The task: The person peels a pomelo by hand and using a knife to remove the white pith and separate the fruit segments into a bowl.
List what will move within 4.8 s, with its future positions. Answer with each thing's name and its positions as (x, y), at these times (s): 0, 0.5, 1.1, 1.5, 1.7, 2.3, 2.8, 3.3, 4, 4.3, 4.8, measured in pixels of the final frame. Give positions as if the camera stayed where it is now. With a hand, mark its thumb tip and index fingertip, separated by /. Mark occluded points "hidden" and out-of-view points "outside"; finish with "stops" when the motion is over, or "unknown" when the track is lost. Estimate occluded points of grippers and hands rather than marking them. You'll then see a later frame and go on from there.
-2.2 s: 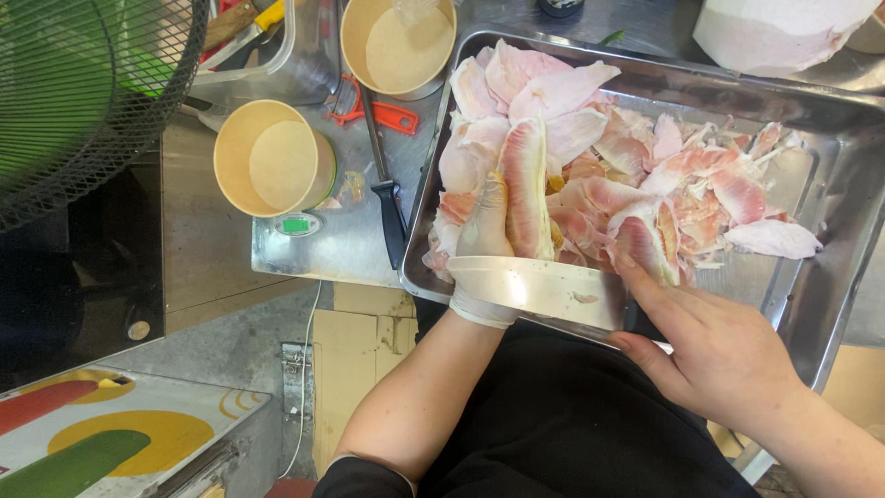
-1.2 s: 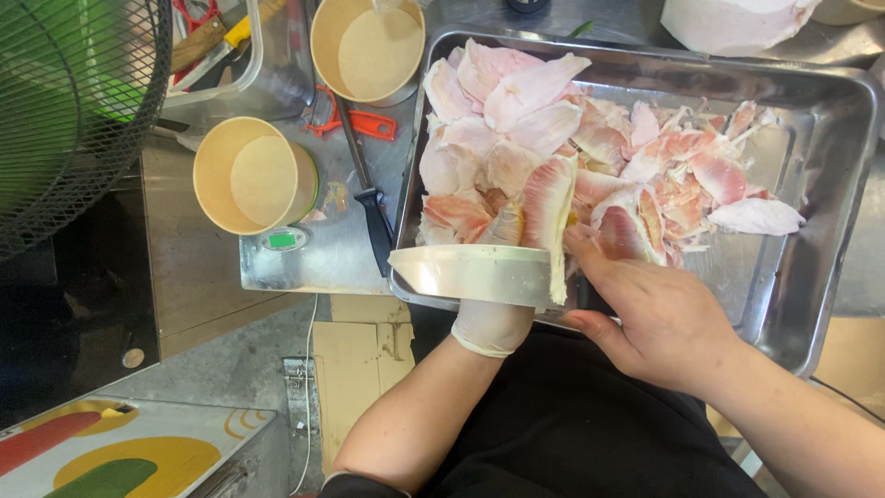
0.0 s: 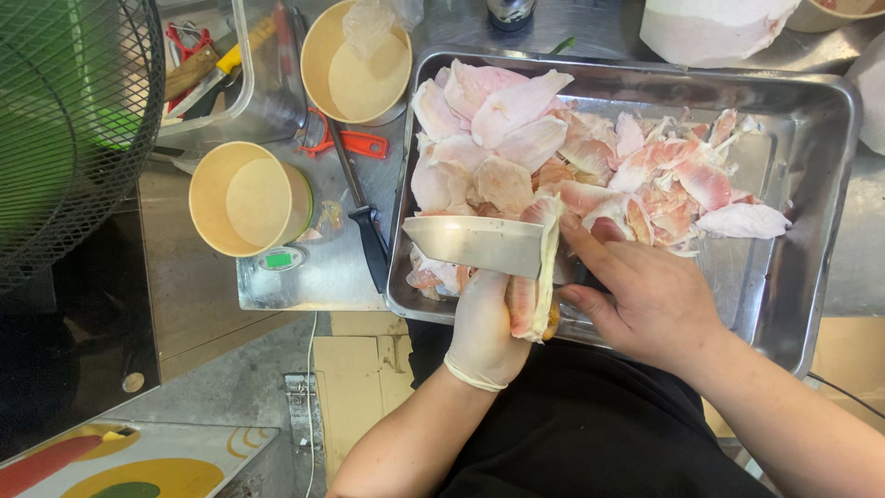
black-handled kitchen knife: (526, 249) (525, 246) (539, 235) (595, 205) (595, 199) (701, 195) stops
pink pomelo segment: (532, 277) (529, 281) (543, 281) (535, 293) (560, 331) (516, 245) (515, 243) (519, 242) (529, 260) (538, 308) (476, 233)
long thin strip of white pith: (548, 270) (541, 269) (558, 274) (670, 217) (645, 193) (700, 176) stops
pale pink pomelo membrane piece: hidden hidden hidden hidden hidden hidden hidden hidden (583, 212) (650, 145) (635, 159)
left hand: (515, 245)/(537, 250) (507, 243)/(537, 253) (516, 251)/(554, 260) (522, 265)/(548, 254) (525, 287)/(566, 285) (484, 223)/(508, 198) (488, 234)/(496, 207) (507, 235)/(506, 205) (515, 242)/(543, 234) (518, 284)/(559, 305) (498, 257)/(462, 200)
right hand: (568, 291)/(567, 218) (567, 288)/(563, 219) (581, 281)/(575, 218) (648, 243)/(611, 267) (634, 231)/(619, 262) (632, 264)/(647, 227) (546, 286)/(541, 273) (555, 281)/(546, 276) (628, 224)/(631, 212) (707, 127)/(713, 121) (580, 288)/(574, 262)

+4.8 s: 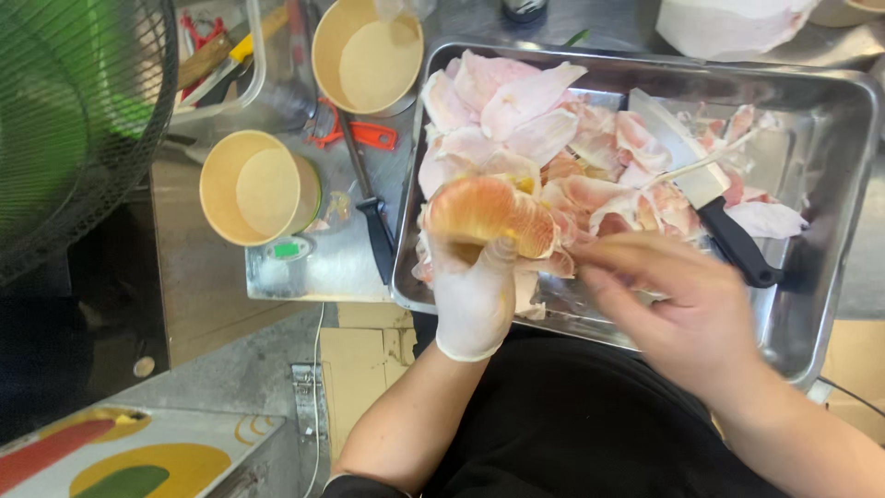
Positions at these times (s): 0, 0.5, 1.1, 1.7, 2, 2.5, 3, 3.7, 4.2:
pink pomelo segment: (489, 214) (546, 327) (493, 306) (574, 360) (523, 336) (494, 285) (499, 281) (498, 313) (459, 313)
left hand: (511, 238)/(475, 183) (592, 306)/(541, 270) (552, 314)/(493, 252) (580, 338)/(561, 322) (580, 326)/(527, 276) (533, 313)/(521, 233) (544, 310)/(531, 240) (545, 333)/(516, 267) (512, 329)/(454, 261)
right hand: (594, 271)/(589, 245) (565, 271)/(547, 272) (554, 278)/(544, 284) (557, 286)/(541, 282) (554, 277)/(546, 277) (576, 278)/(563, 256) (580, 282)/(566, 262) (562, 285)/(548, 276) (550, 307)/(538, 313)

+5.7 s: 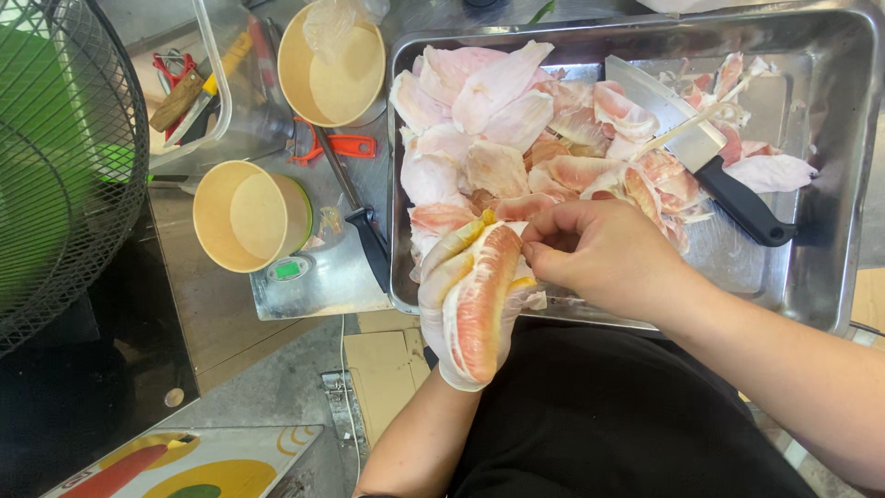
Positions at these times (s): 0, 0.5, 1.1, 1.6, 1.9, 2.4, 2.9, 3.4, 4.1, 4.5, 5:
pink pomelo segment: (483, 302) (449, 285) (454, 253) (465, 265) (483, 265) (469, 280) (479, 266) (474, 274) (458, 264) (470, 272) (474, 276)
left hand: (538, 286)/(475, 257) (492, 322)/(469, 258) (449, 269)/(456, 222) (460, 285)/(475, 227) (464, 280)/(490, 223) (444, 285)/(482, 238) (481, 288)/(492, 237) (438, 270)/(491, 236) (472, 281)/(482, 241) (490, 294)/(466, 230) (486, 295)/(498, 265)
right hand: (534, 258)/(531, 258) (575, 239)/(573, 216) (552, 264)/(549, 247) (561, 243)/(562, 227) (556, 236)/(555, 222) (594, 146)/(602, 135) (518, 263)/(510, 243) (520, 269)/(521, 259) (512, 284)/(507, 262) (526, 279)/(519, 263) (535, 286)/(524, 267)

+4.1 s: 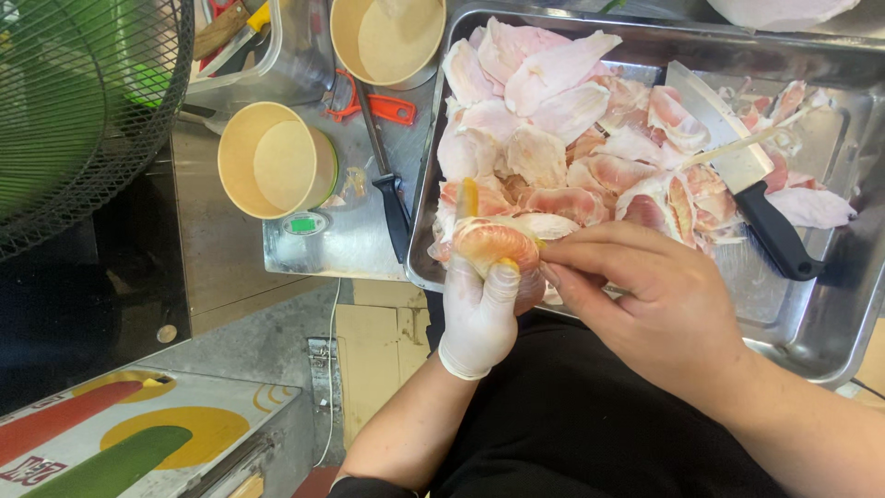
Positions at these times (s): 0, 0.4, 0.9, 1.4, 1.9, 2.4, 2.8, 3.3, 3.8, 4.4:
pink pomelo segment: (495, 246) (506, 256) (508, 262) (518, 274) (525, 276) (518, 257) (512, 256) (503, 252) (490, 250) (540, 222)
left hand: (509, 265)/(519, 228) (526, 282)/(506, 213) (518, 283)/(529, 255) (537, 302)/(504, 219) (490, 245)/(559, 204) (502, 245)/(507, 196) (535, 274)/(478, 206) (504, 263)/(498, 218) (441, 224)/(505, 198) (515, 222)/(504, 170)
right hand: (551, 275)/(551, 252) (564, 272)/(560, 255) (574, 281)/(565, 260) (573, 280)/(561, 262) (574, 269)/(575, 251) (580, 275)/(585, 251) (566, 271)/(558, 249) (563, 270)/(548, 262) (747, 207)/(779, 164) (632, 241)/(658, 155)

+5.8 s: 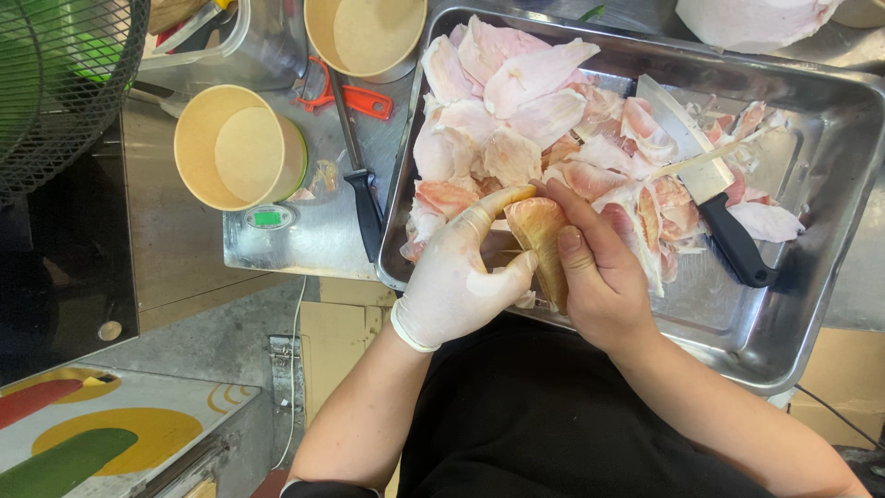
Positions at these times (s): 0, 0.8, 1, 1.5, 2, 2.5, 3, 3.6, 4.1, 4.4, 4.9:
pink pomelo segment: (541, 242) (540, 246) (537, 245) (522, 230) (519, 221) (513, 211) (543, 230) (545, 234) (548, 241) (537, 229) (550, 235)
left hand: (529, 259)/(526, 194) (525, 256)/(521, 197) (521, 257)/(517, 199) (491, 217)/(493, 184) (511, 236)/(500, 181) (537, 249)/(475, 161) (552, 265)/(517, 168) (552, 270)/(520, 173) (539, 266)/(522, 187) (542, 257)/(519, 187) (514, 246)/(508, 185)
right hand: (559, 235)/(548, 192) (556, 237)/(543, 195) (553, 237)/(541, 196) (541, 248)/(548, 187) (563, 236)/(547, 188) (546, 234)/(544, 179) (560, 234)/(547, 186) (561, 229)/(559, 188) (566, 198)/(550, 182) (551, 202)/(551, 161) (560, 189)/(550, 169)

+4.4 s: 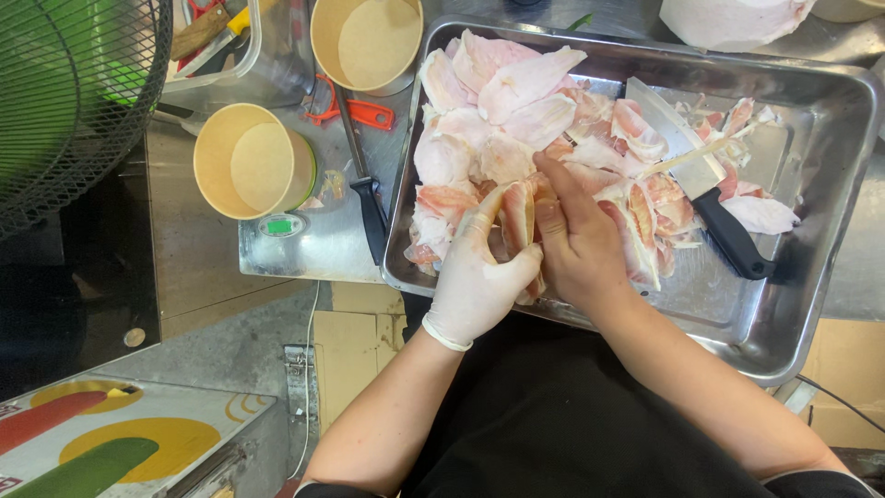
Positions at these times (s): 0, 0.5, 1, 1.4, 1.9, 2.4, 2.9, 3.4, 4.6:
pink pomelo segment: (531, 228) (544, 234) (540, 239) (556, 236) (612, 219) (596, 233) (570, 232) (569, 231) (580, 231)
pink pomelo membrane with pith: hidden (513, 242) (497, 247) (499, 248) (442, 218) (461, 203) stops
left hand: (535, 254)/(513, 189) (509, 245)/(502, 188) (497, 224)/(516, 215) (497, 230)/(518, 220) (446, 214)/(448, 208) (552, 262)/(546, 237) (544, 248)/(541, 234) stops
right hand: (543, 202)/(542, 163) (551, 190)/(542, 172) (555, 195)/(544, 176) (579, 187)/(555, 169) (642, 164)/(610, 146) (631, 186)/(614, 163) (591, 202)/(596, 175) (585, 202)/(589, 176) (605, 199)/(609, 177)

